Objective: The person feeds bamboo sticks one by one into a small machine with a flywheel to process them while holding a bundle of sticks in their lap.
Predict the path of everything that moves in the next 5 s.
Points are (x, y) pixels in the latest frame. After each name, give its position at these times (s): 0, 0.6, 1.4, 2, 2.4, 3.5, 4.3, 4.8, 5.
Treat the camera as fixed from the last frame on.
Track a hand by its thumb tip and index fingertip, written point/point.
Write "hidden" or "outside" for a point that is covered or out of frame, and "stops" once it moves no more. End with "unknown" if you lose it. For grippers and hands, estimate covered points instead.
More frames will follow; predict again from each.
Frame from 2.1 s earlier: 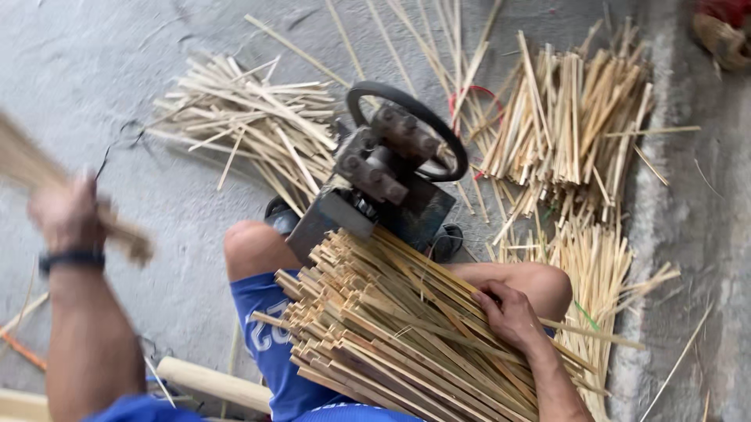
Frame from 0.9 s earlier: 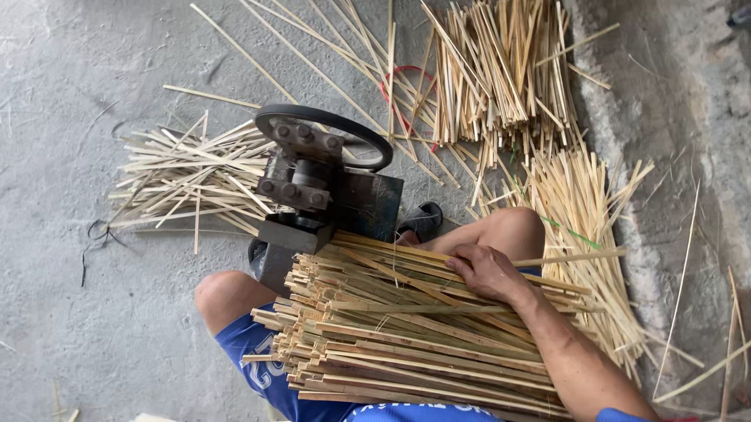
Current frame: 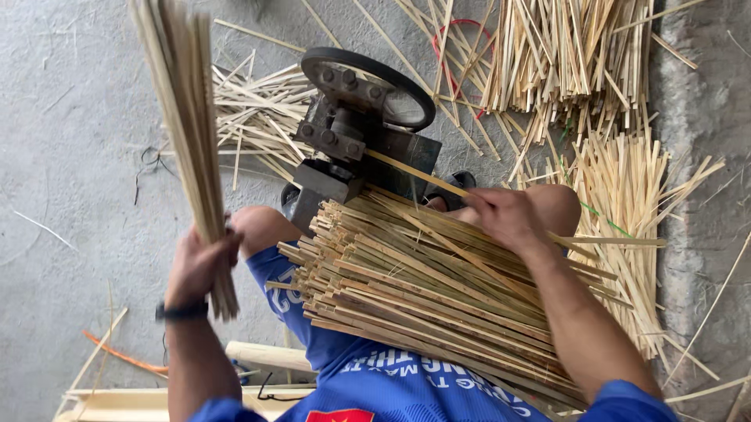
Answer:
bunch of pale bamboo strips: (197, 152) (196, 80) (232, 114) (216, 111) (230, 116) (128, 94) (180, 116) (27, 197) (27, 259)
thin bamboo stick: hidden (533, 238) (418, 175) hidden hidden hidden hidden hidden hidden
thin bamboo stick: hidden hidden hidden (503, 208) (394, 162) hidden hidden hidden hidden
left hand: (237, 238)/(229, 221) (238, 79)/(242, 82) (255, 101)/(250, 95) (201, 78)/(210, 77) (246, 98)/(254, 94) (74, 45)/(73, 50) (164, 82)/(154, 61) (120, 244)/(94, 207) (174, 343)/(161, 304)
right hand: (471, 199)/(467, 193) (476, 249)/(477, 240) (445, 198)/(451, 184) (505, 213)/(501, 208) (465, 204)/(474, 199) (465, 219)/(467, 198) (462, 237)/(465, 233) (421, 222)/(453, 156) (259, 218)/(230, 137)

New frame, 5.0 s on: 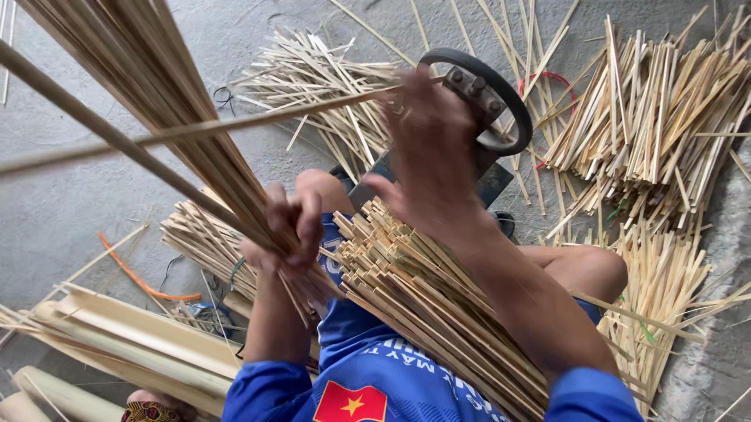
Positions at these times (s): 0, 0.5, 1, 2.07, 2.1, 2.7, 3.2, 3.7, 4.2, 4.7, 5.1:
bunch of pale bamboo strips: (199, 147) (200, 179) (600, 203) hidden hidden hidden hidden hidden hidden hidden hidden
large bundle of bamboo sticks: (452, 311) (452, 311) (452, 311) (478, 315) (479, 313) (482, 305) stops
gathered handful of bamboo strips: hidden hidden hidden hidden hidden hidden (555, 252) (489, 206) (356, 76) (333, 79) (344, 82)
thin bamboo stick: hidden hidden hidden hidden hidden hidden hidden hidden hidden (617, 305) (601, 284)
left hand: (271, 265)/(278, 226) (298, 243)/(281, 209) (511, 332)/(507, 258) (502, 307)/(490, 271) (503, 306)/(491, 272) (499, 301)/(507, 286) (418, 196)/(415, 195) (388, 106)/(381, 100) (364, 73)/(372, 74) (343, 86)/(353, 89) (355, 91)/(364, 97)
right hand: (365, 187)/(398, 107) (242, 223)/(238, 196) (533, 247)/(538, 221) (510, 279)/(512, 273) (510, 279)/(511, 274) (520, 297)/(520, 281) (581, 273)/(580, 266) (524, 238)/(521, 229) (532, 276)/(533, 274) (610, 304)/(617, 304) (626, 297)/(625, 298)

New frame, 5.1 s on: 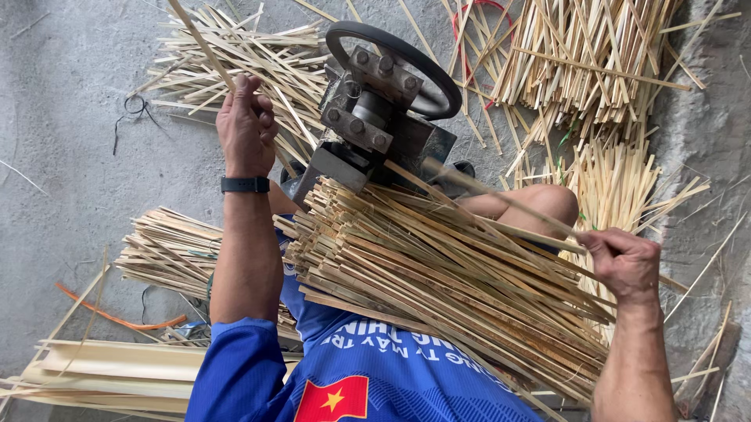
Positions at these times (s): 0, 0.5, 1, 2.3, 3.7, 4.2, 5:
gathered handful of bamboo strips: (223, 70) (243, 70) (254, 55) (260, 50) (210, 64) (254, 66) (236, 69)
thin bamboo stick: (554, 224) (502, 204) (288, 75) hidden hidden hidden hidden
thin bamboo stick: hidden hidden hidden hidden (516, 208) (318, 97) hidden
left hand: (239, 79)/(256, 82) (261, 69)/(270, 77) (263, 54)/(280, 59) (262, 44)/(280, 47) (207, 48)/(231, 53) (261, 48)/(276, 58) (250, 52)/(261, 64)
right hand: (578, 232)/(579, 233) (529, 216)/(535, 231) (506, 213)/(509, 207) (528, 232)/(528, 228) (541, 226)/(545, 220) (500, 217)/(507, 203) (472, 192)/(474, 184)

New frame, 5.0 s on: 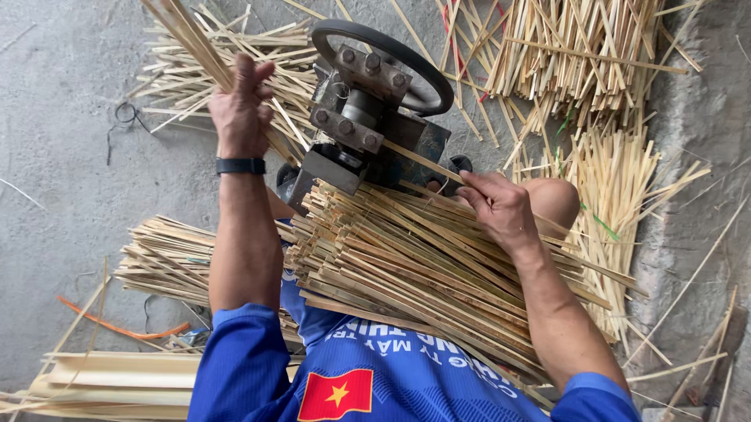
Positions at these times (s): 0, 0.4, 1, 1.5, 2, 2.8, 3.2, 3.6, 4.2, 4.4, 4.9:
gathered handful of bamboo strips: (223, 76) (244, 72) (186, 66) (228, 88) (238, 79) (214, 99) (223, 90) (247, 87) (70, 92) (74, 124) outside
thin bamboo stick: (440, 169) (241, 66) hidden hidden hidden hidden hidden hidden hidden hidden hidden
thin bamboo stick: hidden (528, 230) (450, 177) hidden hidden hidden hidden hidden hidden hidden hidden
thin bamboo stick: hidden hidden hidden (415, 159) (251, 80) hidden hidden hidden hidden hidden hidden
thin bamboo stick: hidden hidden hidden hidden hidden (546, 205) (524, 197) (410, 151) (170, 97) (170, 134) (135, 172)
left hand: (236, 58)/(248, 70) (252, 58)/(267, 70) (169, 26)/(195, 50) (239, 66)/(256, 75) (253, 66)/(265, 72) (227, 74)/(235, 90) (242, 73)/(248, 83) (269, 79)/(274, 82) outside/(24, 60) (60, 86)/(62, 68) (23, 142)/outside
right hand: (466, 189)/(467, 181) (502, 219)/(498, 215) (453, 186)/(452, 179) (457, 198)/(462, 178) (494, 223)/(496, 216) (590, 229)/(595, 221) (576, 223)/(577, 214) (484, 198)/(492, 177) (447, 192)/(449, 176) (321, 218)/(316, 181) (308, 235)/(323, 258)

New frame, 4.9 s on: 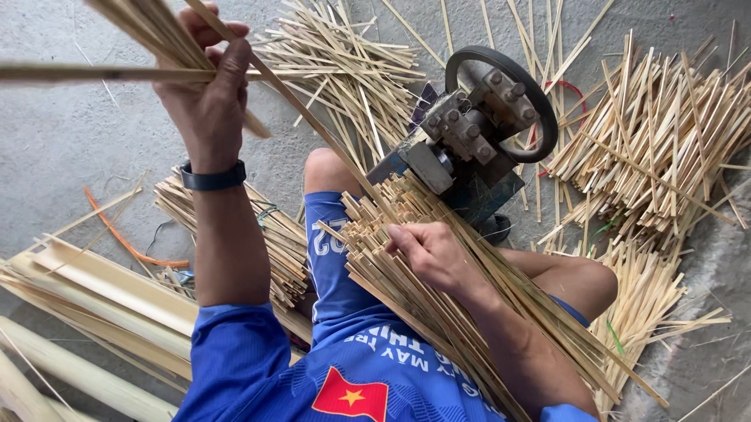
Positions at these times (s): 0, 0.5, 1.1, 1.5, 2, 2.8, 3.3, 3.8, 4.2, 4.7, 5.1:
gathered handful of bamboo strips: (188, 56) (256, 69) (238, 71) (261, 119) (322, 81) (387, 85) (365, 60) (365, 63) (396, 73) (389, 70) (389, 73)
thin bamboo stick: (299, 108) (335, 127) (281, 141) hidden hidden hidden hidden hidden hidden hidden hidden
thin bamboo stick: hidden hidden hidden hidden hidden hidden (550, 296) (557, 279) (489, 189) hidden hidden
left hand: (236, 43)/(220, 23) (284, 61)/(283, 55) (249, 58)/(261, 77) (316, 176)/(315, 177) (351, 107)/(344, 118) (416, 83)/(411, 89) (378, 40)/(385, 54) (383, 58)/(375, 75) (417, 72)/(416, 87) (409, 49)/(407, 64) unknown
right hand: (396, 229)/(394, 255) (432, 234)/(426, 234) (536, 297)/(536, 290) (526, 314)/(530, 309) (547, 311)/(550, 305) (535, 268)/(549, 251) (559, 310)/(561, 303) (590, 316)/(596, 308) (537, 289)/(534, 277) (578, 299)/(582, 289) (574, 296)/(580, 286)

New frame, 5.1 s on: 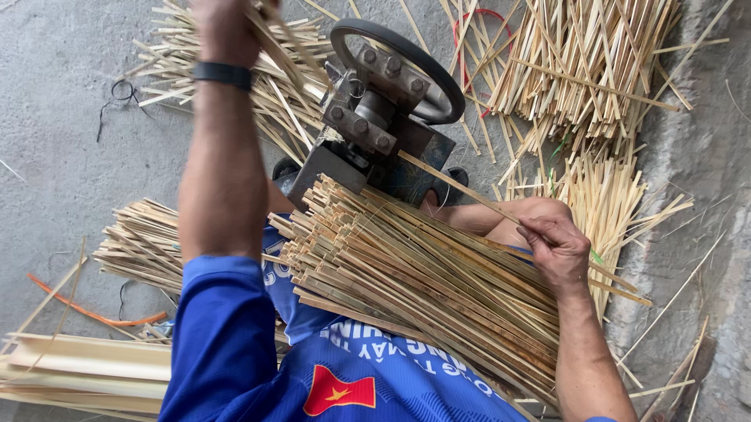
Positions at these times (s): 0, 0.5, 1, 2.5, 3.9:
gathered handful of bamboo strips: (245, 66) (246, 70) (217, 61) (226, 69) (222, 66)
thin bamboo stick: (516, 219) (432, 169) hidden hidden hidden
right hand: (521, 228)/(523, 218) (473, 204)/(481, 185) (518, 229)/(516, 222) (528, 235)/(532, 226) (452, 186)/(450, 180)

